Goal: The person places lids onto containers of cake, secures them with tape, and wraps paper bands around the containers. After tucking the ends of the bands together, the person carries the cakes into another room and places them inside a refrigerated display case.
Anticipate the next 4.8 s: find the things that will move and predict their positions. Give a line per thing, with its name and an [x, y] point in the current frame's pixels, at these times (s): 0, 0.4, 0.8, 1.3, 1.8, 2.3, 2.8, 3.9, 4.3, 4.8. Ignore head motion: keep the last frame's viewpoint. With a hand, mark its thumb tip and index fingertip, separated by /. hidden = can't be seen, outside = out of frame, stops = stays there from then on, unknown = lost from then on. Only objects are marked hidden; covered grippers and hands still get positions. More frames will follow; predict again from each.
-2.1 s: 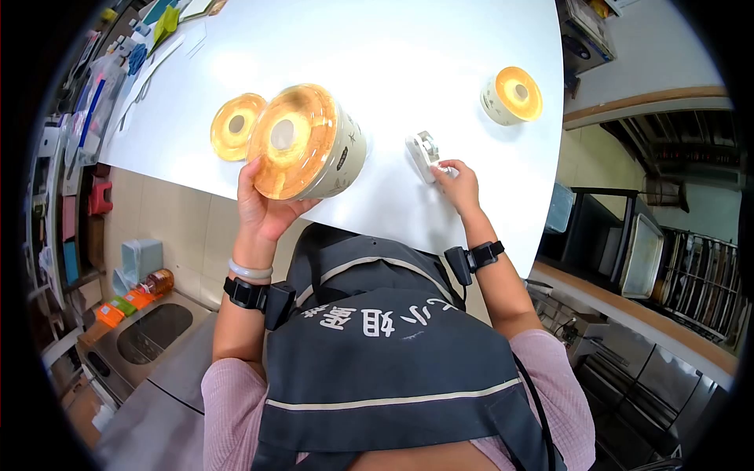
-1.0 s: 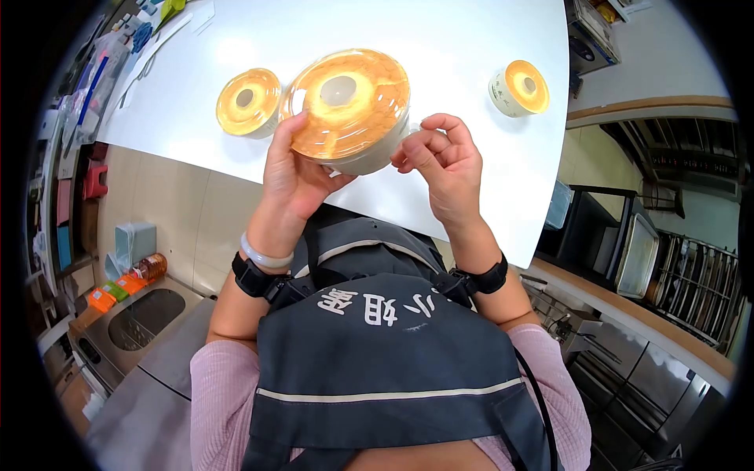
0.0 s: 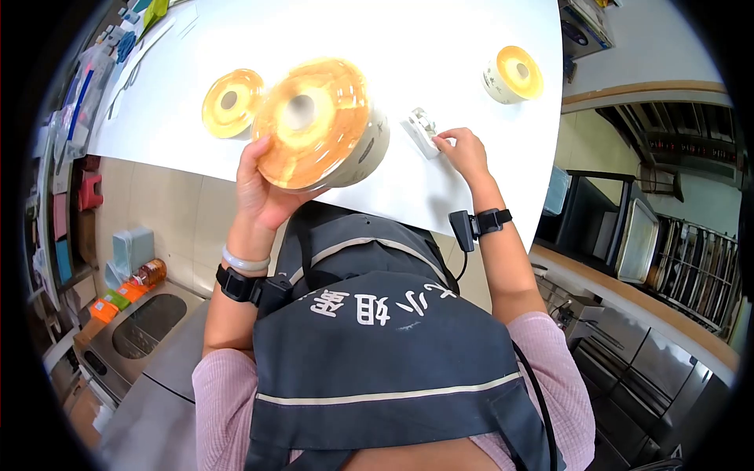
ring cake in paper tub: [320, 126] [299, 141] [294, 150] [323, 178] [327, 175] [316, 244] [330, 246] [350, 243] [341, 66] [337, 50]
clear plastic lid: hidden hidden hidden hidden hidden hidden hidden hidden [341, 121] [411, 66]
left hand: [266, 128]/[305, 114] [238, 150]/[270, 121] [232, 157]/[262, 127] [268, 178]/[301, 144] [272, 178]/[302, 148] [279, 229]/[329, 167] [297, 231]/[361, 181] [343, 225]/[386, 179] [317, 53]/[328, 59] [315, 39]/[302, 42]
right hand: [436, 135]/[443, 133] [444, 144]/[445, 141] [452, 151]/[453, 154] [391, 158]/[386, 120] [396, 134]/[390, 108] [436, 134]/[442, 137] [448, 150]/[447, 155] [366, 164]/[350, 148] [387, 139]/[382, 130] [446, 84]/[440, 80]

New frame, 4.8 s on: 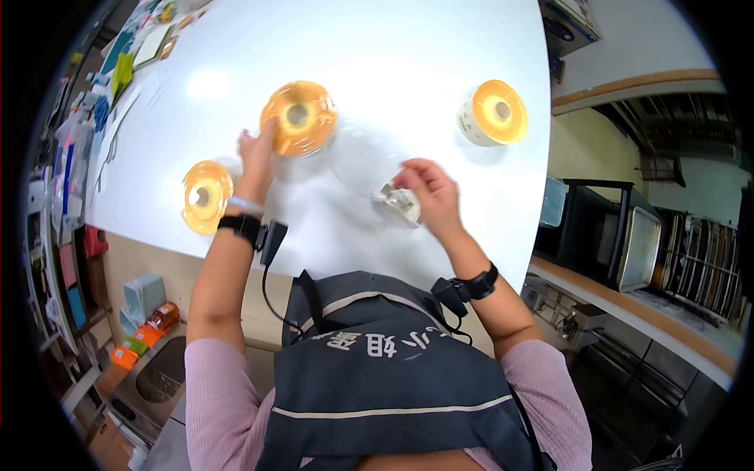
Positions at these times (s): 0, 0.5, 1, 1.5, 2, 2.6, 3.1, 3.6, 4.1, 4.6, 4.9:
ring cake in paper tub: [492, 114] [492, 114] [471, 125] [454, 132] [452, 134] [450, 135] [453, 135] [444, 136] [364, 183] [214, 273] [199, 285]
clear plastic lid: [364, 161] [511, 109] [482, 118] [463, 126] [462, 126] [461, 126] [463, 126] [452, 131] [366, 183] [206, 283] [196, 297]
left hand: [271, 116]/[260, 116] [480, 106]/[466, 92] [467, 113]/[461, 104] [454, 100]/[453, 96] [457, 94]/[457, 99] [470, 98]/[468, 104] [454, 101]/[448, 95] [441, 98]/[426, 92] [334, 197]/[339, 171] [189, 309]/[206, 272] [196, 321]/[163, 284]
right hand: [407, 170]/[401, 162] [534, 122]/[529, 118] [507, 129]/[505, 126] [491, 126]/[486, 120] [486, 116]/[481, 115] [484, 117]/[478, 117] [488, 118]/[479, 117] [478, 126]/[475, 123] [438, 183]/[431, 153] [374, 211]/[391, 195] [385, 198]/[391, 198]

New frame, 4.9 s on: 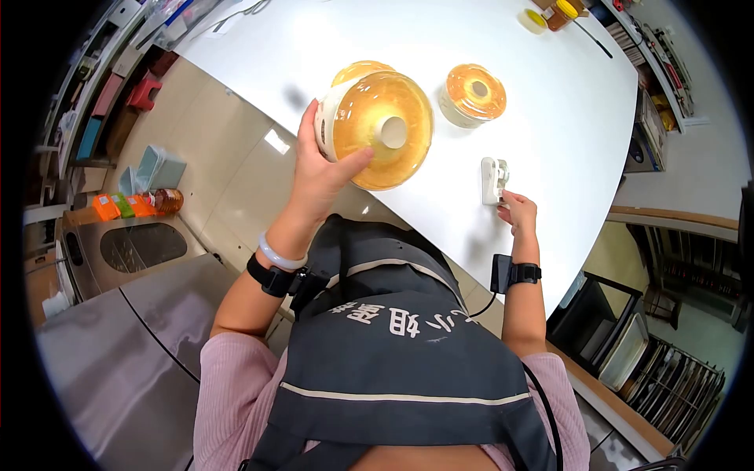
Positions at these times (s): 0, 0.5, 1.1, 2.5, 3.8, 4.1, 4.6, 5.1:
ring cake in paper tub: [375, 130] [384, 125] [417, 135] [414, 156] [412, 228] [397, 223] [392, 263] [409, 267]
clear plastic lid: [384, 130] [385, 115] [418, 123] [410, 151] [417, 232] [399, 226] [392, 267] [410, 270]
left hand: [370, 146]/[323, 104] [351, 117]/[367, 120] [383, 121]/[404, 126] [372, 146]/[399, 144] [386, 226]/[409, 172] [369, 215]/[386, 170] [371, 242]/[428, 204] [400, 242]/[453, 214]
right hand: [503, 188]/[503, 192] [508, 202]/[507, 201] [514, 182]/[521, 152] [506, 190]/[506, 194] [483, 223]/[468, 180] [498, 182]/[492, 168] [509, 189]/[506, 195] [501, 218]/[503, 225]

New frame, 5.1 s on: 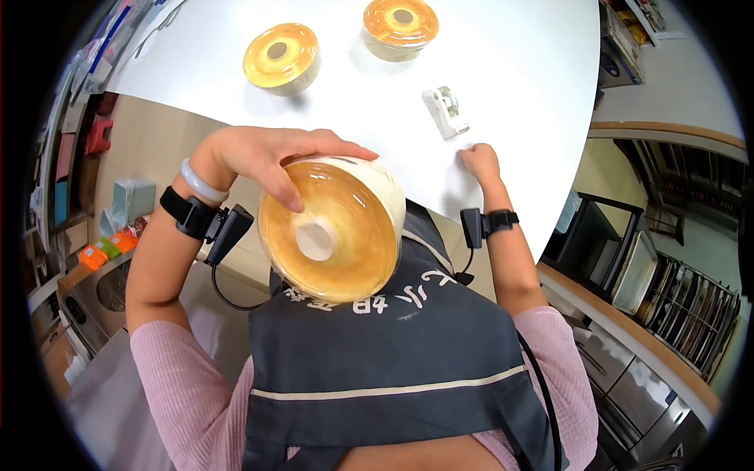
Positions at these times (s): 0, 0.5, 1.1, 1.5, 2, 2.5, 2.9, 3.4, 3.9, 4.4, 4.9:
ring cake in paper tub: [332, 228] [360, 236] [278, 233] [183, 200] [205, 77] [219, 38] stops
ring cake in paper tub: [282, 59] [282, 59] [282, 59] [282, 59] [295, 42] [314, 29] [326, 27] stops
clear plastic lid: [325, 233] [358, 242] [267, 236] [173, 199] [201, 74] [213, 35] stops
left hand: [297, 205]/[370, 155] [358, 215]/[395, 170] [265, 209]/[298, 179] [163, 179]/[191, 150] [190, 70]/[199, 74] [211, 29]/[215, 30] [146, 31]/[148, 24] [151, 37]/[150, 31] [155, 33]/[154, 31] [157, 43]/[159, 46] [160, 44]/[167, 44]
right hand: [463, 148]/[468, 155] [408, 153]/[375, 125] [287, 145]/[284, 144] [234, 129]/[235, 92] [255, 64]/[247, 30] [267, 21]/outside [203, 18]/[203, 6] [197, 19]/[195, 12] [218, 52]/[218, 48] [188, 36]/[201, 33] outside

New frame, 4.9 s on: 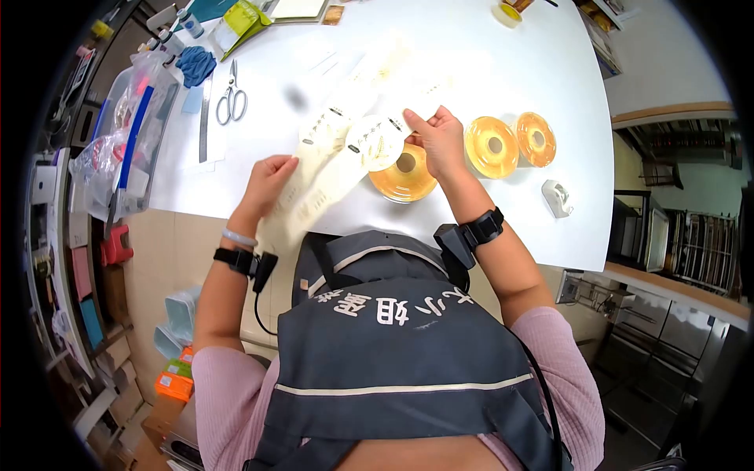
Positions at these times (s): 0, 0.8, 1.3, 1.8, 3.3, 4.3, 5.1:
ring cake in paper tub: [403, 173] [403, 173] [403, 173] [403, 173] [403, 173] [403, 173] [390, 183]
clear plastic lid: [403, 173] [403, 173] [403, 173] [403, 173] [403, 173] [403, 173] [391, 182]
cream printed paper band: [376, 141] [358, 169] [375, 221] [383, 232] [388, 235] [391, 219] [382, 171]
cream printed paper band: [326, 128] [299, 125] stops
left hand: [294, 157]/[299, 157] [232, 138]/[251, 139] [348, 191]/[356, 146] [357, 189]/[365, 152] [370, 189]/[385, 163] [400, 180]/[398, 168] [352, 144]/[351, 160]
right hand: [407, 107]/[410, 106] [430, 140]/[423, 139] [382, 175]/[381, 183] [391, 179]/[388, 190] [404, 167]/[404, 175] [402, 154]/[401, 165] [420, 171]/[418, 159]

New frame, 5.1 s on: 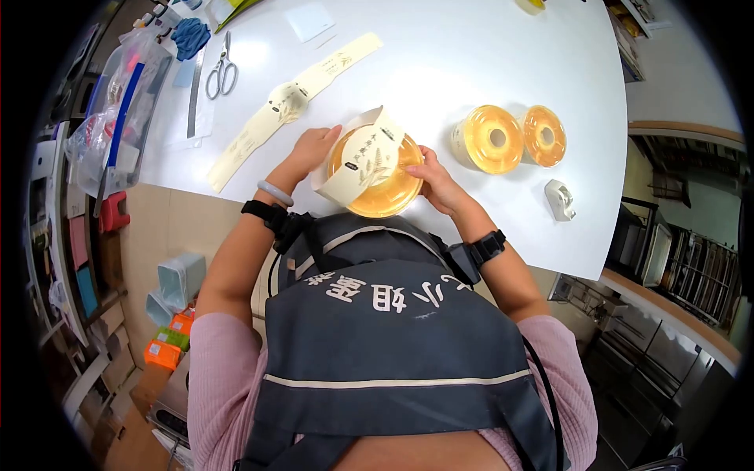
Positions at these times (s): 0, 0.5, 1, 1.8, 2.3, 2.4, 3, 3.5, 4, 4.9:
ring cake in paper tub: [375, 171] [364, 172] [364, 203] [373, 206] [366, 214] [366, 215] [372, 160] [418, 58] stops
clear plastic lid: [375, 171] [364, 172] [364, 204] [373, 207] [366, 214] [366, 216] [372, 160] [420, 53] stops
cream printed paper band: [369, 155] [362, 164] [354, 191] [372, 189] [366, 207] [365, 210] [372, 158] [419, 50] stops
cream printed paper band: [287, 100] [287, 100] [287, 100] [287, 100] [287, 100] [287, 100] [287, 100] [291, 101] [284, 102] [345, 132]
left hand: [339, 126]/[338, 142] [340, 130]/[354, 125] [328, 187]/[358, 162] [312, 183]/[340, 151] [335, 215]/[349, 186] [334, 219]/[349, 189] [309, 156]/[324, 150] [274, 126]/[261, 110] [255, 125]/[254, 123] [305, 133]/[306, 128]
right hand: [407, 162]/[409, 146] [403, 175]/[410, 143] [399, 211]/[406, 169] [399, 174]/[389, 148] [387, 195]/[391, 168] [387, 200]/[392, 171] [401, 146]/[390, 149] [446, 92]/[438, 116] [367, 135]/[365, 130] [413, 157]/[408, 157]

